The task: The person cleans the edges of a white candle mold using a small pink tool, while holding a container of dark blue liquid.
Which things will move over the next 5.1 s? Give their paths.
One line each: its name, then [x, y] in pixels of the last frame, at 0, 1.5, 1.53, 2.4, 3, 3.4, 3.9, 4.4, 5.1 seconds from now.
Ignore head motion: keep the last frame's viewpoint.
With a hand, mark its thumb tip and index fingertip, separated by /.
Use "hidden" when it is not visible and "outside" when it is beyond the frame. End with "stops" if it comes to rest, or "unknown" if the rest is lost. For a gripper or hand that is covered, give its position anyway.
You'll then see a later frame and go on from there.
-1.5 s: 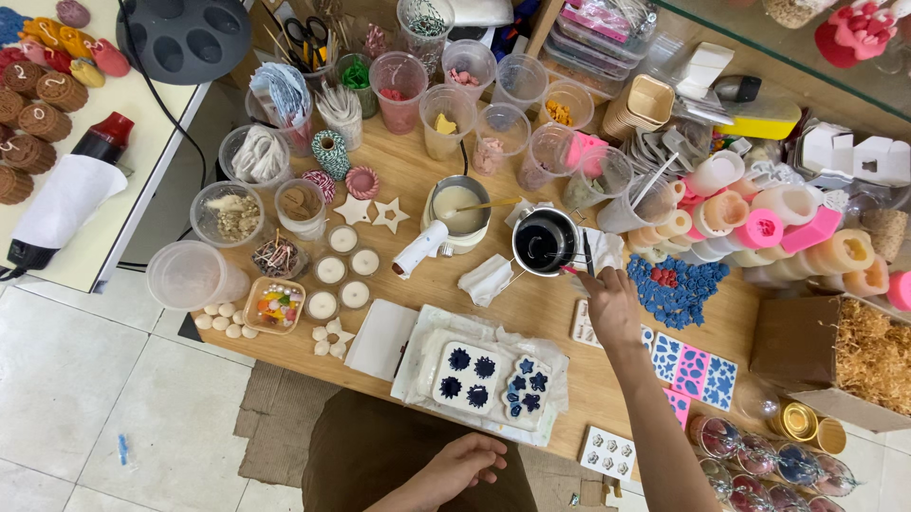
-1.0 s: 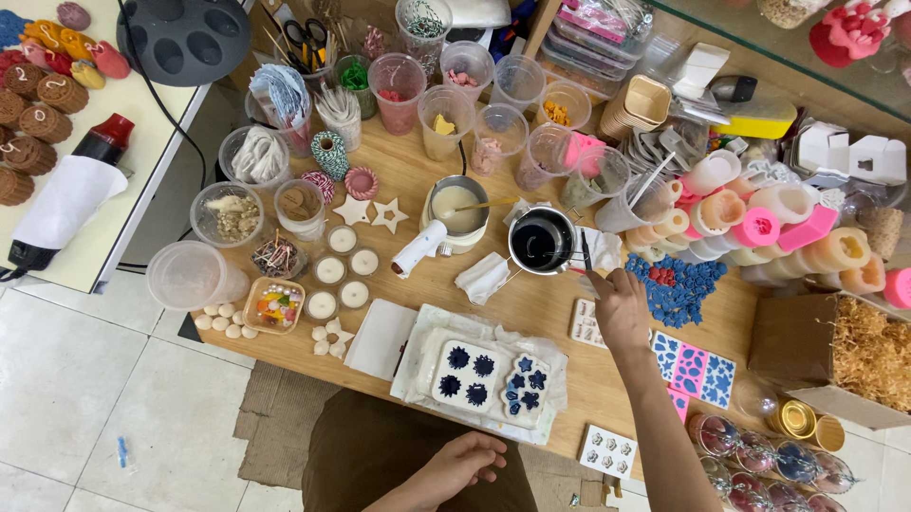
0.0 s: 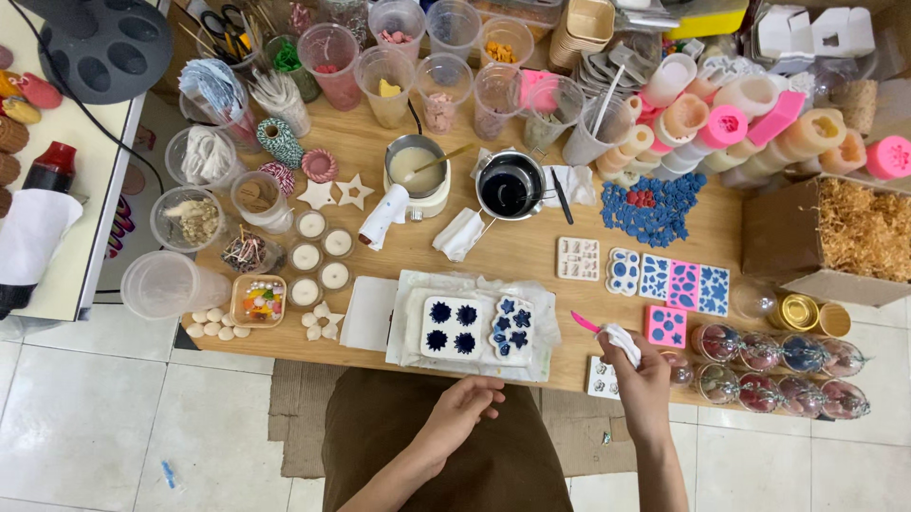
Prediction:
small pink tool with white tissue wrap: [605, 333] [541, 281] [543, 281] [564, 314] [557, 349] [547, 359] [550, 313] stops
left hand: [489, 395]/[500, 388] [499, 354]/[502, 302] [498, 353]/[503, 300] [478, 319]/[498, 275] [485, 304]/[493, 255] [495, 298]/[499, 244] [489, 342]/[477, 320] [474, 408]/[464, 386] [485, 421]/[477, 395]
right hand: [605, 339]/[601, 335] [543, 285]/[536, 275] [544, 285]/[538, 276] [562, 319]/[558, 308] [557, 354]/[550, 344] [547, 362]/[541, 352] [552, 320]/[555, 308] stops

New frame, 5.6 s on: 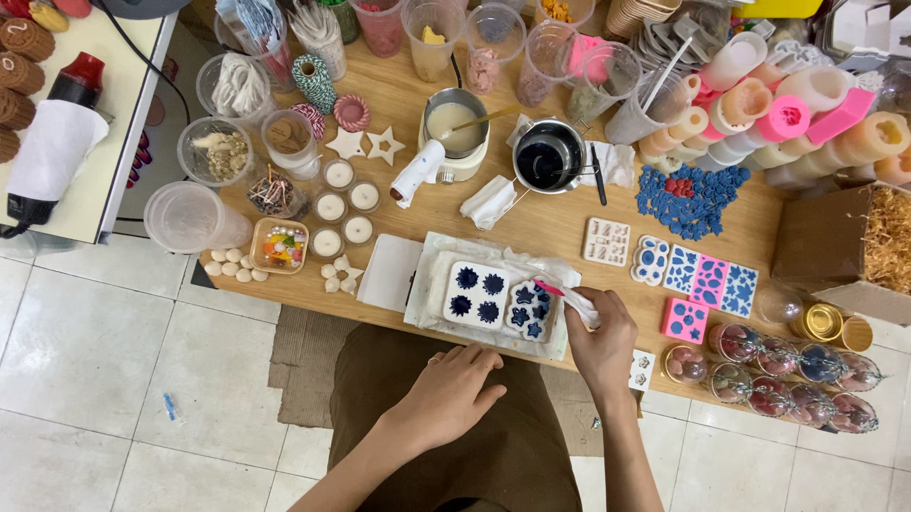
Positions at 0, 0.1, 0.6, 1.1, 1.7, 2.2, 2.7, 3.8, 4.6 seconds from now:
small pink tool with white tissue wrap: [569, 294] [570, 295] [560, 296] [561, 297] [560, 295] [576, 294] [585, 199] [575, 196] [588, 185]
left hand: [501, 392]/[493, 366] [500, 391]/[493, 366] [498, 391]/[490, 366] [497, 393]/[488, 367] [497, 394]/[488, 369] [498, 394]/[489, 369] [499, 411]/[490, 385] [503, 420]/[491, 394] [506, 419]/[493, 395]
right hand: [574, 307]/[578, 292] [573, 306]/[577, 291] [563, 306]/[567, 291] [566, 305]/[568, 292] [563, 304]/[566, 290] [579, 299]/[581, 289] [589, 215]/[590, 193] [585, 205]/[580, 186] [588, 187]/[600, 197]

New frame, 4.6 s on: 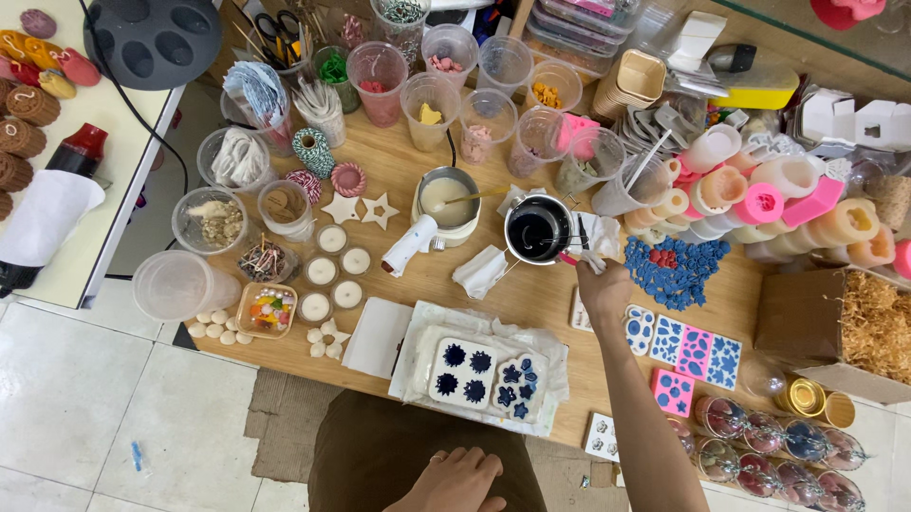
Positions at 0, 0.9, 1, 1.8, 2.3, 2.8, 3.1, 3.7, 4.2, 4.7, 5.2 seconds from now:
small pink tool with white tissue wrap: [582, 257] [565, 270] [567, 271] [589, 387] [571, 382] [569, 384] [564, 385] [559, 387] [567, 392] [588, 299] [563, 263]
left hand: [499, 504]/[486, 474] [495, 507]/[485, 473] [494, 508]/[484, 473] [506, 464]/[501, 435] [507, 454]/[500, 420] [506, 455]/[500, 423] [506, 456]/[499, 426] [506, 458]/[499, 427] [507, 461]/[499, 431] [504, 467]/[496, 441] [496, 476]/[489, 450]
right hand: [583, 259]/[594, 269] [576, 281]/[569, 262] [577, 281]/[570, 264] [587, 387]/[590, 382] [568, 389]/[573, 384] [565, 387]/[573, 390] [560, 389]/[569, 390] [554, 391]/[562, 390] [562, 395]/[562, 396] [587, 308]/[587, 303] [582, 281]/[564, 256]

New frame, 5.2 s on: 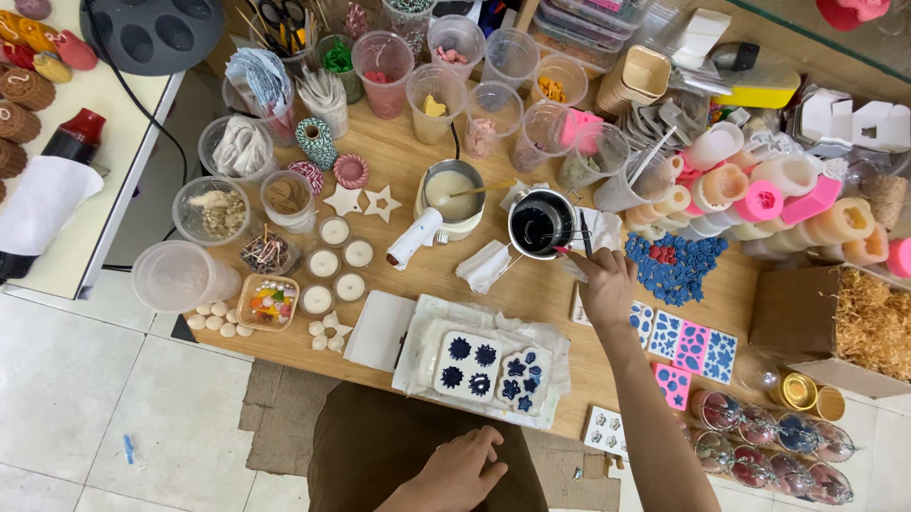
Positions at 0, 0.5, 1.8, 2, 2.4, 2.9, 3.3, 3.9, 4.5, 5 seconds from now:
small pink tool with white tissue wrap: [568, 259] [572, 257] [568, 401] [564, 400] [559, 398] [567, 401] [579, 390] [559, 400] [551, 407] [586, 365]
left hand: [502, 470]/[495, 444] [500, 468]/[493, 445] [509, 433]/[512, 413] stops
right hand: [587, 276]/[570, 252] [590, 270]/[573, 251] [568, 409]/[573, 395] [562, 404]/[570, 392] [558, 404]/[566, 392] [562, 404]/[566, 399] [574, 394]/[572, 394] [558, 408]/[567, 401] [547, 411]/[555, 400] [584, 372]/[590, 359]

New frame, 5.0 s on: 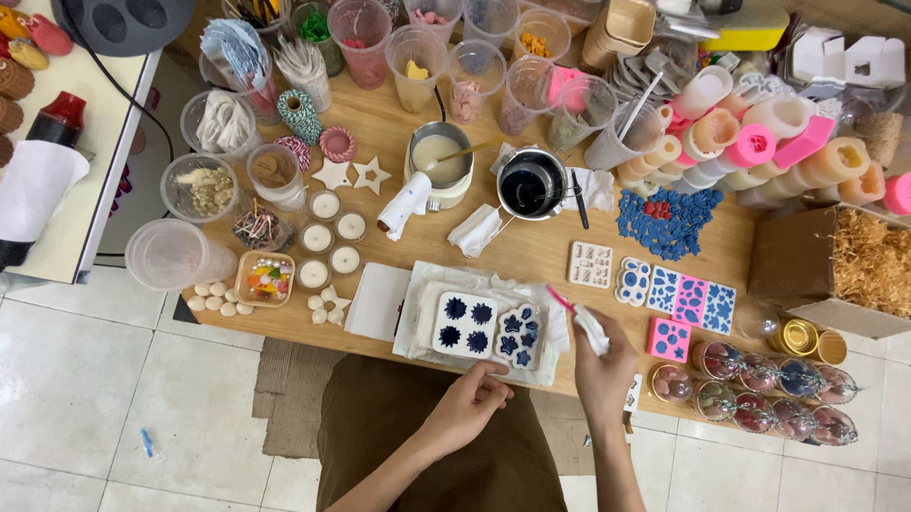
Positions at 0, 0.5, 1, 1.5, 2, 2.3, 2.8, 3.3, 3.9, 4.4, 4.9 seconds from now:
small pink tool with white tissue wrap: [579, 314] [557, 214] [563, 213] [578, 211] [578, 210] [577, 209] [567, 209] [598, 287] [554, 356] stops
right hand: [578, 322]/[583, 309] [572, 228]/[559, 204] [583, 225]/[566, 207] [592, 226]/[575, 207] [578, 211]/[587, 208] [579, 210]/[588, 209] [576, 213]/[574, 198] [589, 290]/[595, 283] [546, 357]/[555, 354] [547, 364]/[554, 352] [550, 364]/[556, 362]

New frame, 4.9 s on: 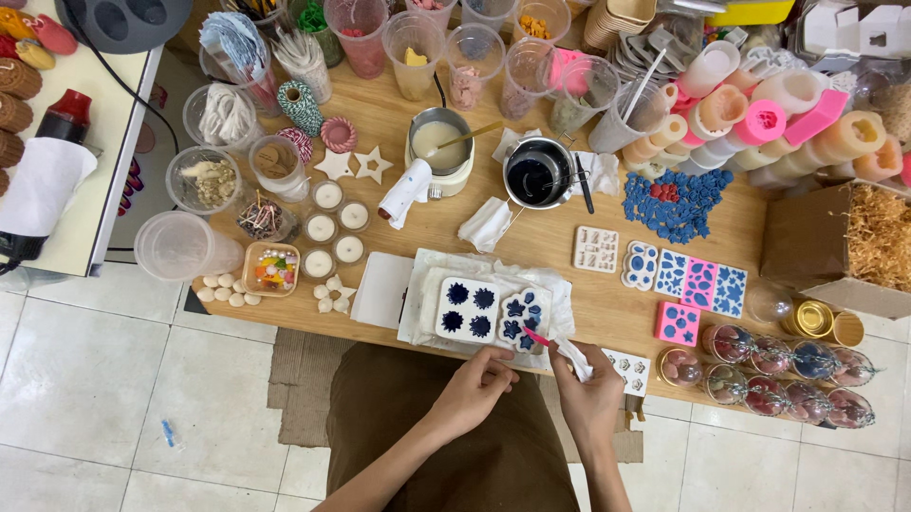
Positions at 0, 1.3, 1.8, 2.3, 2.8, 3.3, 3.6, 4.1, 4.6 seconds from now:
small pink tool with white tissue wrap: [561, 347] [568, 201] [579, 195] [579, 193] [575, 191] [566, 207] [567, 208] [576, 194] [580, 197]
right hand: [555, 349]/[561, 347] [587, 215]/[570, 196] [579, 201]/[586, 191] [576, 196]/[591, 202] [572, 196]/[586, 190] [580, 214]/[566, 197] [583, 216]/[568, 198] [572, 196]/[586, 196] [577, 198]/[593, 201]

